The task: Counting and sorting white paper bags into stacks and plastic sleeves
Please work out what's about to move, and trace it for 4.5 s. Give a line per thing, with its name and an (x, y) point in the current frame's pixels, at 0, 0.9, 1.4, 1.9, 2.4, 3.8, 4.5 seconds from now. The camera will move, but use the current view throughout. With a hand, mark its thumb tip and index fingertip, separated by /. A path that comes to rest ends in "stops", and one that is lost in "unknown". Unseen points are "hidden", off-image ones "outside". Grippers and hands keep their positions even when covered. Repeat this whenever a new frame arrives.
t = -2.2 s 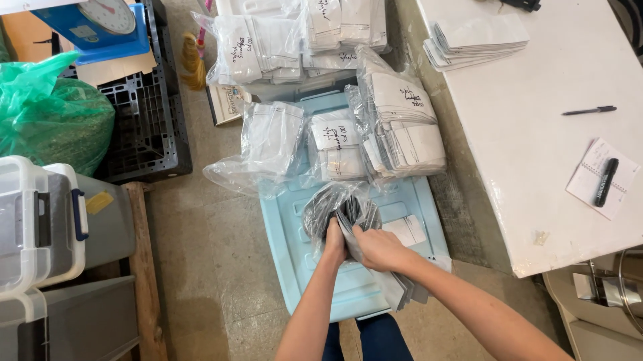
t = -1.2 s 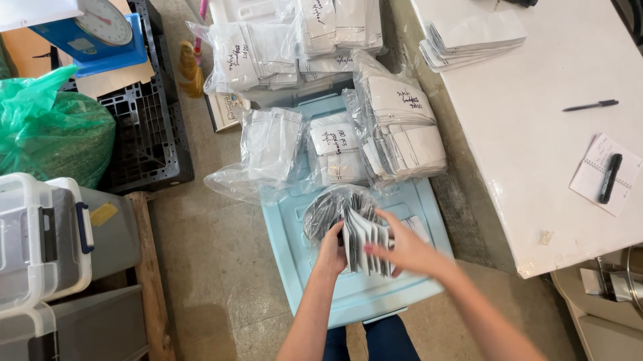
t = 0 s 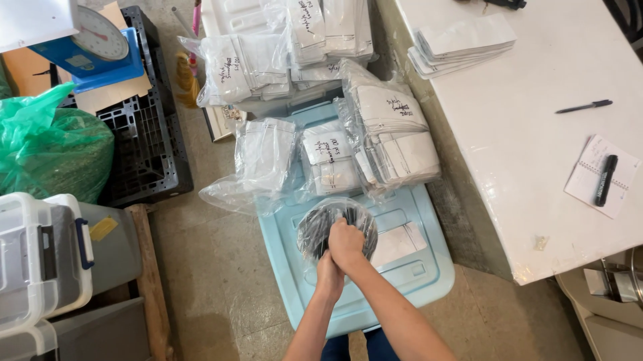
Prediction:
clear plastic sleeve filled with paper bags: (335, 228) (330, 240) (331, 238) (333, 234) (334, 234) (332, 273) (316, 257)
stack of white paper bags: (462, 44) (462, 44) (467, 53) (488, 83) (472, 185) (392, 304) (405, 316)
left hand: (337, 247)/(343, 245) (344, 252)/(328, 254) (343, 250)/(327, 250) (346, 247)/(336, 246) (324, 261)/(300, 257) (348, 296)/(356, 296) (365, 289)/(358, 260)
right hand: (338, 225)/(342, 230) (418, 81)/(449, 27) (467, 60)/(465, 46) (491, 91)/(505, 78) (465, 197)/(460, 175) (395, 303)/(390, 292) (403, 311)/(400, 308)

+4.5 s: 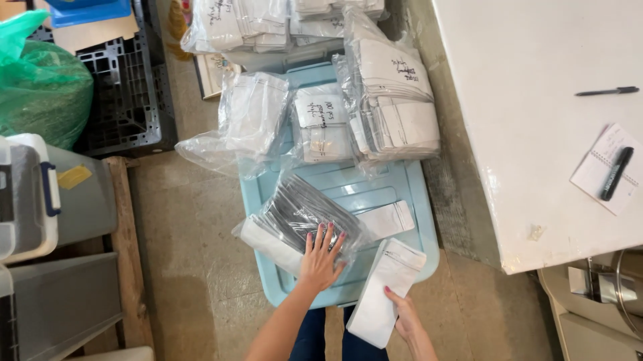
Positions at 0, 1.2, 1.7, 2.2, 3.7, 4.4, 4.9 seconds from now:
clear plastic sleeve filled with paper bags: (299, 223) (327, 223) (311, 222) (323, 210) (315, 221) stops
stack of white paper bags: (386, 291) (414, 301) (376, 294) (363, 278) (409, 342) (355, 309) (360, 310)
left hand: (347, 260)/(344, 230) (262, 214)/(277, 213) (283, 267)/(273, 278) (324, 175)/(332, 179) (330, 263)/(336, 268) (345, 252)/(338, 258) (356, 276)/(334, 259)
right hand: (385, 286)/(382, 283) (414, 301)/(409, 289) (377, 294)/(369, 280) (367, 275)/(352, 266) (409, 345)/(404, 326) (355, 302)/(350, 291) (351, 302)/(348, 293)

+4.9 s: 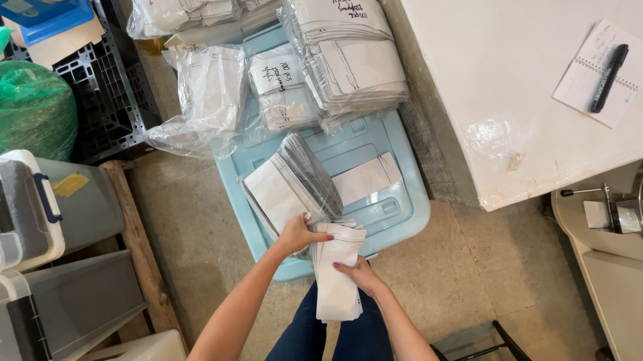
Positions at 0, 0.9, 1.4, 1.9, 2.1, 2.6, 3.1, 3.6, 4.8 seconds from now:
clear plastic sleeve filled with paper bags: (291, 189) (290, 189) (287, 185) (285, 187) (286, 185) (292, 195) (290, 190) (319, 203) (316, 212)
stack of white paper bags: (339, 271) (322, 276) (316, 263) (313, 235) (314, 237) (303, 205) (297, 195) hidden hidden
left hand: (332, 237)/(312, 224) (331, 235)/(329, 235) (322, 218)/(311, 230) (327, 232)/(319, 244) (324, 225)/(312, 241) (333, 233)/(321, 248) (334, 226)/(322, 243) (249, 184)/(253, 207) (254, 206)/(247, 219)
right hand: (334, 264)/(332, 257) (313, 250)/(317, 239) (313, 238)/(318, 232) (317, 224)/(321, 232) (324, 270)/(334, 253) (352, 236)/(334, 236) (328, 233)/(328, 238) (274, 210)/(281, 207) (368, 185)/(364, 186)

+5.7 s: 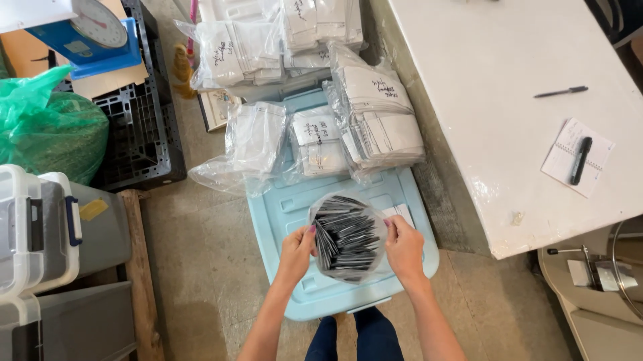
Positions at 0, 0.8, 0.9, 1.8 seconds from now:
clear plastic sleeve filled with paper bags: (347, 238) (357, 215) (359, 213) (373, 195)
left hand: (314, 226)/(315, 246) (362, 184)/(347, 193) (366, 181)/(351, 188) (328, 180)/(337, 177)
right hand: (389, 221)/(385, 227) (358, 231)/(358, 239) (356, 227)/(357, 237) (418, 194)/(431, 193)

